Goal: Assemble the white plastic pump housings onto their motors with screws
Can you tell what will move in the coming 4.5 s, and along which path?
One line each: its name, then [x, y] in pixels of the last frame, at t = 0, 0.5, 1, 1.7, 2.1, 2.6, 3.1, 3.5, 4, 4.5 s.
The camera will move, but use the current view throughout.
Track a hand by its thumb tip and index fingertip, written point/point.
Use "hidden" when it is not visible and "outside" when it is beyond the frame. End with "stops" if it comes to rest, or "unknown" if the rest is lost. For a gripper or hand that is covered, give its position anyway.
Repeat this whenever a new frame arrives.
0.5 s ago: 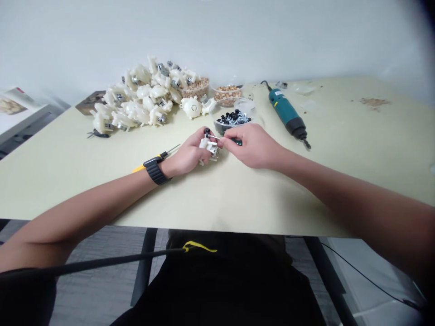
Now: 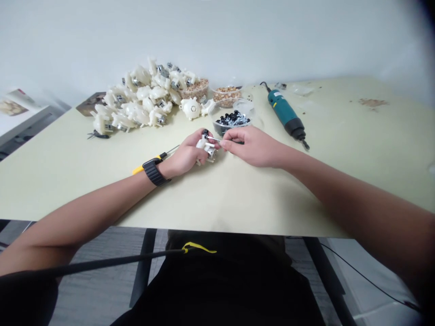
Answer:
white plastic pump housing: [207, 149] [209, 149] [208, 146] [206, 147] [207, 148] [208, 146] [208, 142] [219, 140] [236, 149] [236, 149]
small green-handled screwdriver: [235, 140] [218, 141] [229, 149] [230, 142] [217, 139] [232, 143] [233, 130] [242, 130] [251, 131] [249, 132]
left hand: [206, 161]/[210, 142] [209, 163]/[211, 145] [208, 160]/[213, 141] [201, 158]/[211, 139] [202, 160]/[212, 141] [208, 160]/[212, 142] [211, 155]/[210, 136] [213, 133]/[213, 133] [224, 153]/[219, 154] [225, 157]/[217, 155]
right hand: [219, 143]/[226, 152] [218, 143]/[228, 154] [213, 140]/[227, 151] [222, 144]/[223, 148] [220, 141]/[224, 141] [219, 141]/[232, 153] [215, 132]/[227, 144] [226, 137]/[227, 134] [235, 141]/[233, 139] [237, 142]/[233, 141]

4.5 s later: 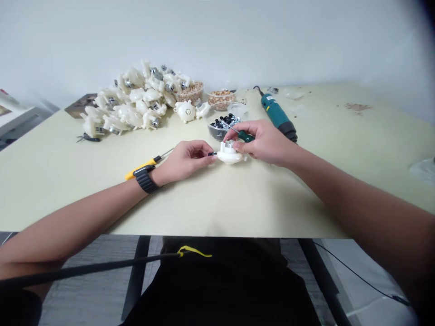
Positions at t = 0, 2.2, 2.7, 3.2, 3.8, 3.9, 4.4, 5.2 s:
small green-handled screwdriver: [243, 136] hidden [205, 148] [212, 155] stops
white plastic pump housing: [186, 111] [186, 111] [186, 111] [186, 111] [186, 116] [185, 121] [180, 134] [185, 136]

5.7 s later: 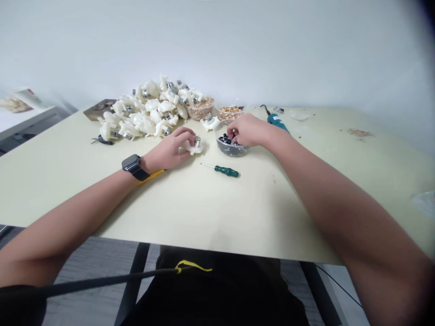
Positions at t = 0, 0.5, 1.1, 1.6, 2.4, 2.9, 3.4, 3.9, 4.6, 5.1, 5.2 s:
small black cap with metal screw: hidden hidden [232, 121] [220, 162] [222, 163] [216, 156] [215, 158] stops
left hand: [189, 153]/[193, 147] [189, 152]/[193, 147] [188, 149]/[190, 145] [222, 174]/[218, 164] [221, 169]/[221, 164] [215, 160]/[213, 158] [220, 162]/[216, 158] [221, 166]/[215, 162] [224, 173]/[213, 163] [223, 169]/[213, 163] [223, 169]/[213, 164]
right hand: [241, 139]/[232, 143] [241, 142]/[235, 144] [233, 127]/[233, 120] [217, 163]/[224, 159] [219, 157]/[225, 158] [222, 155]/[227, 156] [217, 159]/[227, 157] [217, 163]/[224, 161] [216, 162]/[220, 163] stops

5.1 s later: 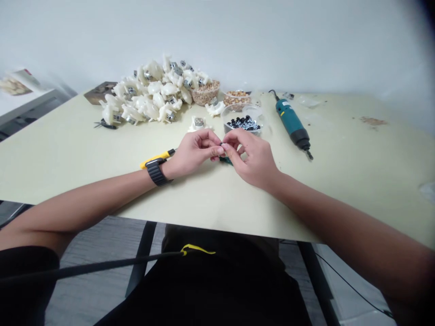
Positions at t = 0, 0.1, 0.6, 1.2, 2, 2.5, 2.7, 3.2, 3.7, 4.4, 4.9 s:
small black cap with metal screw: [222, 144] [222, 144] [222, 146] [222, 148] [222, 148] [222, 149] [222, 150] [222, 149] [222, 151] stops
left hand: [230, 152]/[219, 148] [229, 153]/[219, 149] [231, 154]/[219, 150] [231, 157]/[217, 151] [231, 159]/[217, 152] [232, 164]/[216, 154] [230, 164]/[216, 154] [231, 163]/[215, 154] [230, 162]/[215, 156] [231, 164]/[214, 157] [232, 166]/[215, 158]
right hand: [224, 146]/[225, 148] [224, 146]/[225, 148] [224, 146]/[228, 149] [225, 150]/[228, 152] [224, 149]/[228, 155] [223, 149]/[228, 159] [223, 150]/[229, 160] [225, 150]/[228, 158] [224, 149]/[230, 163] [221, 150]/[232, 167] [221, 151]/[232, 169]

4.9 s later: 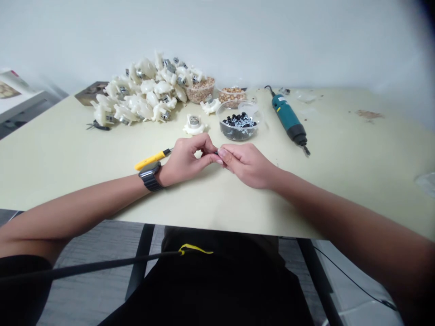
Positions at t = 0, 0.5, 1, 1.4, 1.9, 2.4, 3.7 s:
small black cap with metal screw: [217, 152] [218, 153] [217, 153] [216, 154] [219, 152] [218, 154] [219, 143]
left hand: [228, 165]/[211, 157] [229, 165]/[211, 157] [227, 166]/[211, 158] [228, 166]/[211, 158] [229, 164]/[210, 157] [227, 167]/[211, 158] [219, 144]/[207, 141]
right hand: [217, 150]/[228, 168] [216, 151]/[228, 171] [216, 153]/[235, 175] [213, 154]/[228, 164] [218, 148]/[230, 164] [216, 145]/[228, 170] [217, 149]/[221, 154]

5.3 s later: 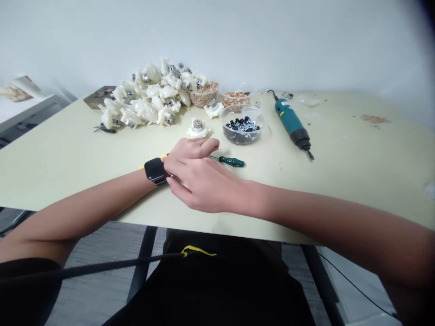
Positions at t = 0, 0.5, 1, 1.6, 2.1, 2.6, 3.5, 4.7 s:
white plastic pump housing: [198, 129] [198, 129] [198, 129] [199, 127] [197, 129] [204, 136] [209, 141] [212, 143]
small black cap with metal screw: hidden [222, 156] [240, 148] [233, 148] [233, 136] [233, 135] [228, 140] [223, 145]
right hand: [172, 177]/[170, 177] [223, 159]/[223, 161] [240, 151]/[245, 156] [234, 151]/[232, 152] [230, 145]/[234, 142] [228, 145]/[233, 140] [226, 146]/[230, 140] [217, 151]/[227, 147]

